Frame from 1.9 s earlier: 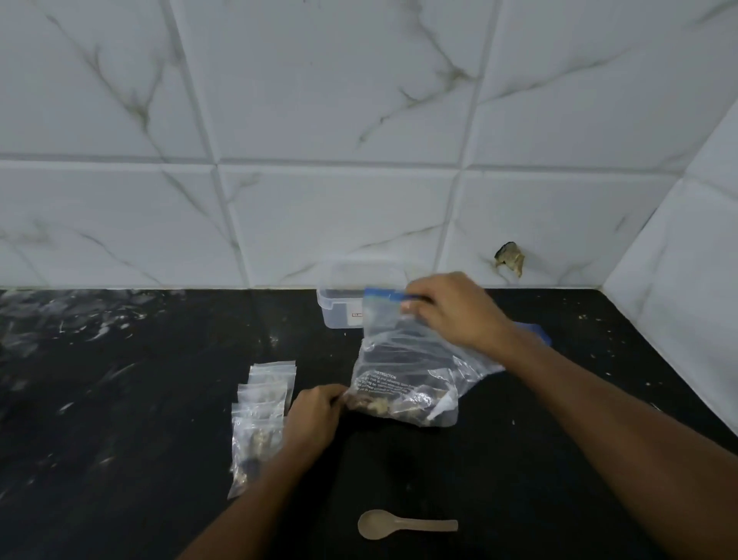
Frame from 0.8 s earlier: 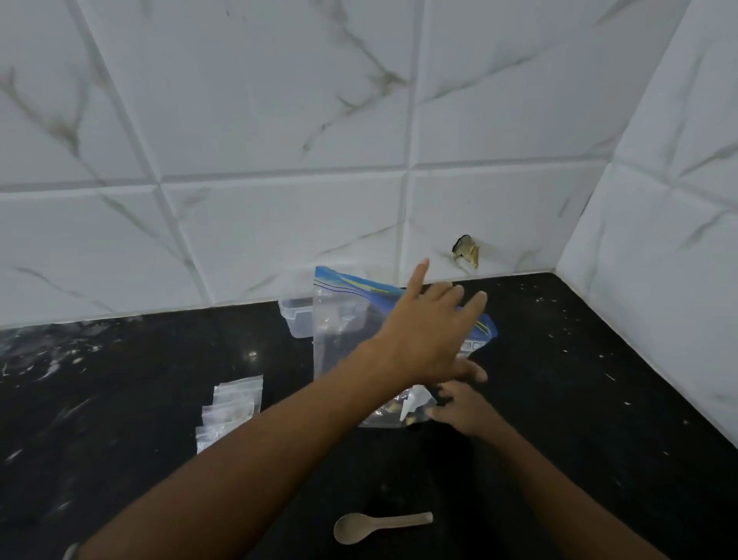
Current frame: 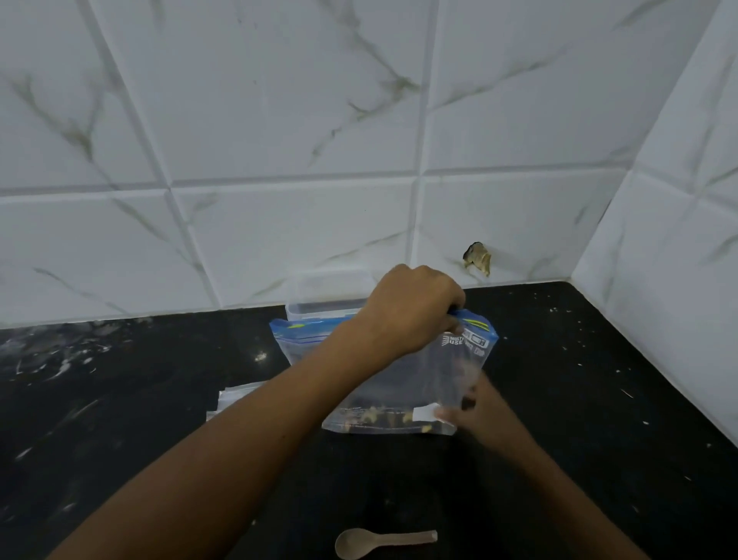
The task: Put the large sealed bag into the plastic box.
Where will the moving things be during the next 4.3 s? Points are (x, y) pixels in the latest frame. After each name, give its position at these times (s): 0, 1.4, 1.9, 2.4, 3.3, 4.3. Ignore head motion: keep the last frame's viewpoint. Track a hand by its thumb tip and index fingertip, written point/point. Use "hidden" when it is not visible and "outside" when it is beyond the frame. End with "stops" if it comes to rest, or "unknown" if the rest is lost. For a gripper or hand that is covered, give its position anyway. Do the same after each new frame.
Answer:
left hand: (464, 314)/(454, 304) (333, 316)/(328, 318) (367, 321)/(366, 320) (342, 320)/(335, 321) (298, 323)/(298, 319) (297, 321)/(296, 318)
right hand: (433, 411)/(446, 371) (469, 312)/(463, 293) (379, 323)/(383, 317) (399, 326)/(401, 323) (459, 327)/(462, 330) (473, 315)/(468, 313)

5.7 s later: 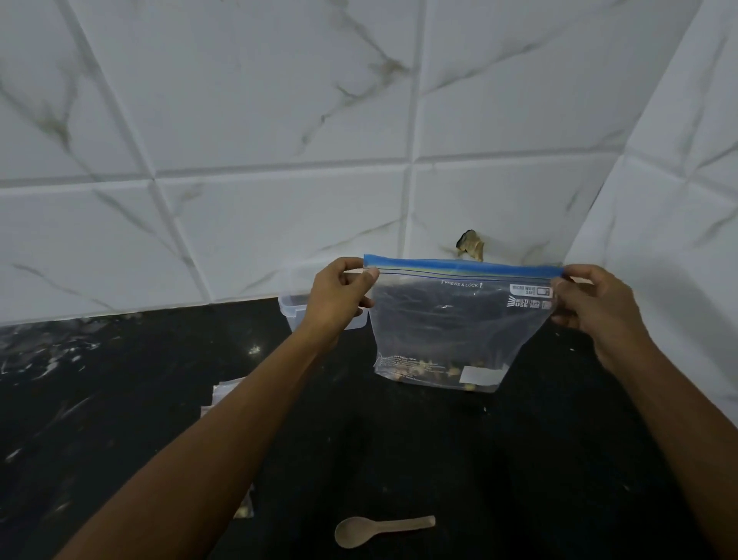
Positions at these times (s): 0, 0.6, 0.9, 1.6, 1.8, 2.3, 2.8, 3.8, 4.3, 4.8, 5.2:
large zip bag with blue seal: (452, 323) (458, 308) (458, 308) (458, 308) (458, 308) (458, 308) (458, 308) (445, 340) (447, 350) (447, 367) (456, 318)
clear plastic box: (309, 305) (309, 305) (309, 305) (305, 313) (307, 345) (314, 376) (323, 377) stops
left hand: (372, 264)/(365, 261) (259, 306)/(269, 314) (260, 285)/(264, 300) (245, 313)/(281, 318) (239, 347)/(278, 348) (239, 374)/(283, 379) (312, 319)/(292, 303) (383, 312)/(386, 305) (383, 306)/(382, 301) (401, 354)/(395, 326) (393, 298)/(390, 303)
right hand: (553, 278)/(557, 269) (346, 312)/(335, 319) (355, 288)/(372, 286) (349, 301)/(355, 306) (360, 332)/(359, 330) (371, 364)/(371, 355) (496, 323)/(511, 313) (506, 327)/(505, 307) (517, 323)/(520, 304) (495, 371)/(497, 343) (509, 298)/(513, 297)

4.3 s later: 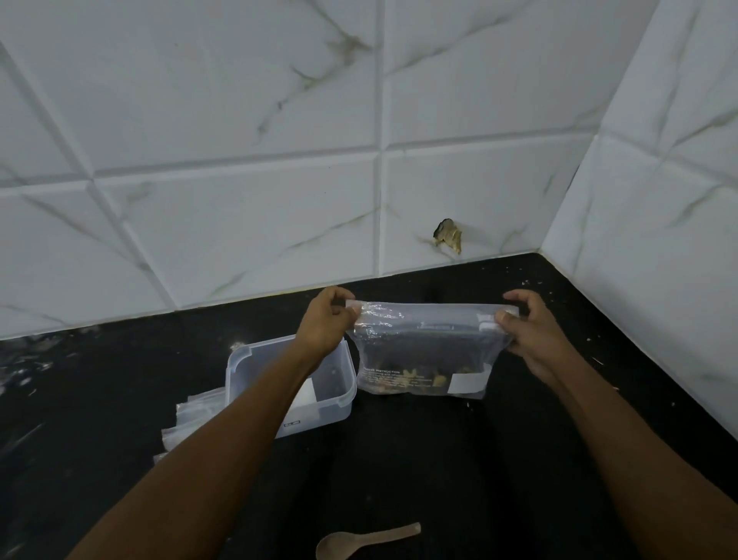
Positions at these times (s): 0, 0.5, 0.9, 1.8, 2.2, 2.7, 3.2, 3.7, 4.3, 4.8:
large zip bag with blue seal: (426, 349) (427, 366) (433, 317) (271, 353) (267, 358) (284, 349) (291, 347) (292, 341) (294, 362) (291, 367)
left hand: (356, 306)/(355, 301) (379, 356)/(371, 326) (366, 299)/(364, 304) (204, 353)/(208, 346) (221, 366)/(226, 329) (270, 371)/(256, 309) (263, 370)/(262, 317) (262, 365)/(265, 317) (255, 345)/(261, 355) (274, 402)/(280, 332)
right hand: (497, 316)/(499, 296) (476, 366)/(477, 337) (487, 292)/(491, 292) (317, 333)/(318, 332) (307, 357)/(309, 344) (338, 323)/(329, 301) (335, 334)/(318, 289) (331, 296)/(342, 280) (346, 318)/(343, 324) (320, 394)/(300, 326)

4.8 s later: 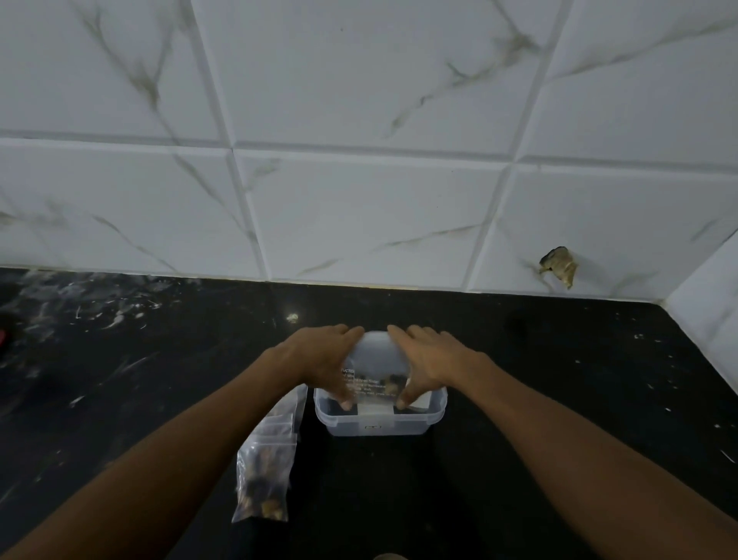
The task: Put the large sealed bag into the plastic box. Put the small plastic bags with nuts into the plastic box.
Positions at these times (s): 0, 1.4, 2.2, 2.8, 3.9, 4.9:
large zip bag with blue seal: (376, 369) (375, 373) (355, 382) stops
small bag of nuts: (264, 479) (264, 479) (269, 469) (300, 427) (403, 387) (415, 394)
small bag of nuts: (273, 427) (273, 427) (273, 427) (273, 427) (273, 427) (269, 442)
left hand: (350, 398)/(366, 329) (342, 381)/(346, 322) (239, 499)/(240, 512) (264, 466)/(277, 441) (396, 355)/(404, 376) (254, 462)/(276, 454)
right hand: (397, 404)/(386, 328) (409, 375)/(413, 329) (275, 493)/(286, 489) (272, 484)/(294, 421) (404, 381)/(414, 372) (253, 459)/(261, 451)

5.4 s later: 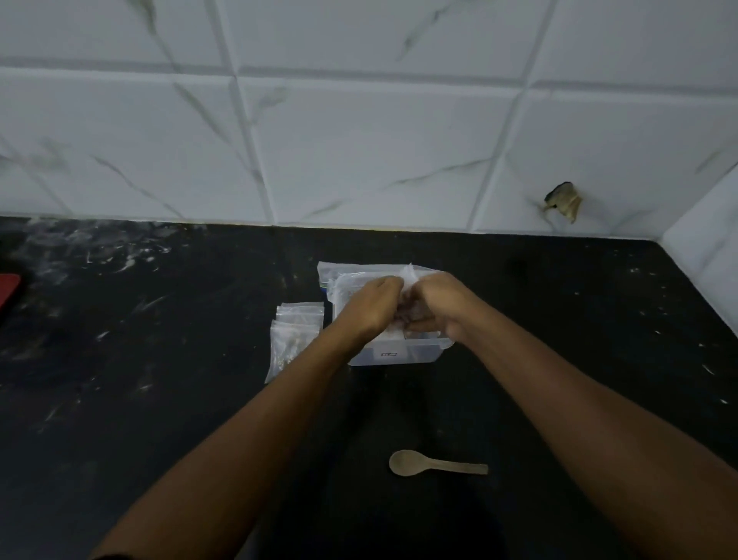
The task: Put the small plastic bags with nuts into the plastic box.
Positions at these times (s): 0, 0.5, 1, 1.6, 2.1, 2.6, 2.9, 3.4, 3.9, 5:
small bag of nuts: (406, 303) (417, 317) stops
small bag of nuts: (291, 346) (291, 346) (291, 346) (292, 353) (324, 299) (403, 318) (409, 318) (401, 317) stops
small bag of nuts: (297, 318) (297, 318) (297, 318) (297, 318) (297, 318) (297, 318) (297, 318) (297, 318) (294, 328) (399, 317)
left hand: (396, 279)/(410, 299) (414, 294)/(423, 312) (294, 280)/(313, 281) (278, 363)/(295, 369) (306, 307)/(326, 284) (398, 281)/(405, 306) (406, 279)/(403, 301) (260, 284)/(287, 292) (278, 343)/(300, 340) (393, 291)/(401, 311)
right hand: (406, 304)/(396, 310) (416, 314)/(413, 315) (353, 311)/(348, 315) (287, 371)/(295, 365) (316, 287)/(305, 304) (412, 303)/(404, 311) (398, 309)/(402, 317) (302, 348)/(290, 336) (290, 340)/(319, 318) (389, 271)/(383, 302)

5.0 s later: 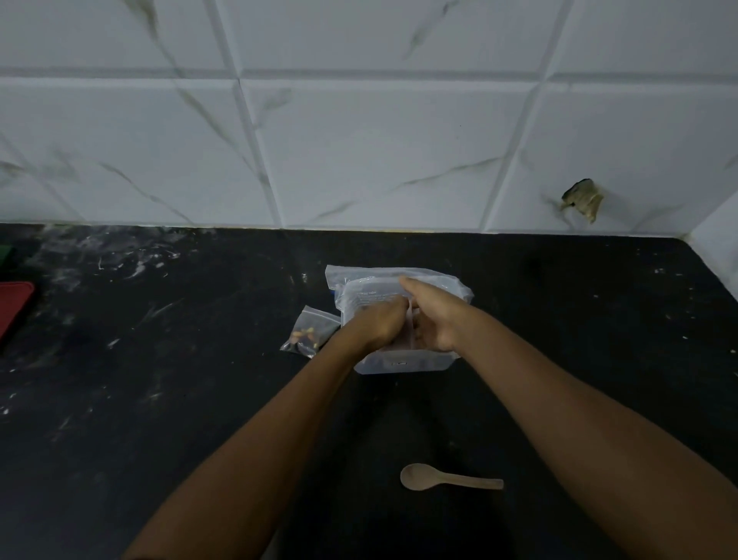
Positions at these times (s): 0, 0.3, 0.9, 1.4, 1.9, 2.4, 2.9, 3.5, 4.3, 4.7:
large zip bag with blue seal: (390, 286) (390, 286) (390, 286) (390, 286) (390, 286) (390, 286) (390, 286) (402, 293) (425, 186) (422, 191)
clear plastic box: (404, 330) (404, 330) (404, 330) (404, 330) (404, 330) (404, 330) (404, 330) (405, 329) (421, 231) (419, 235)
small bag of nuts: (439, 322) (439, 322) (439, 322) (439, 322) (439, 322) (439, 322) (439, 322) (443, 323) (454, 222) (450, 228)
small bag of nuts: (427, 325) (427, 325) (427, 325) (427, 325) (427, 325) (427, 325) (427, 325) (430, 326) (444, 224) (440, 229)
small bag of nuts: (411, 330) (411, 330) (411, 330) (411, 330) (411, 330) (411, 330) (411, 330) (411, 330) (428, 227) (424, 233)
small bag of nuts: (408, 326) (412, 326) (387, 331) (387, 331) (387, 331) (387, 331) (387, 331) (387, 331) (407, 229) (404, 234)
small bag of nuts: (310, 333) (310, 333) (308, 324) (286, 320) (390, 307) (385, 329) (374, 333) (375, 332) (398, 228) (397, 234)
left hand: (402, 299)/(411, 319) (401, 301)/(410, 319) (288, 306)/(304, 327) (271, 320)/(298, 331) (382, 276)/(403, 290) (390, 265)/(397, 311) (329, 271)/(353, 284) (332, 310)/(359, 316) (357, 212)/(394, 223) (356, 215)/(386, 230)
right hand: (398, 278)/(392, 309) (392, 277)/(402, 304) (291, 335)/(308, 335) (273, 315)/(298, 320) (386, 263)/(376, 285) (372, 268)/(361, 311) (452, 259)/(439, 271) (472, 313)/(452, 317) (485, 209)/(466, 223) (479, 210)/(461, 227)

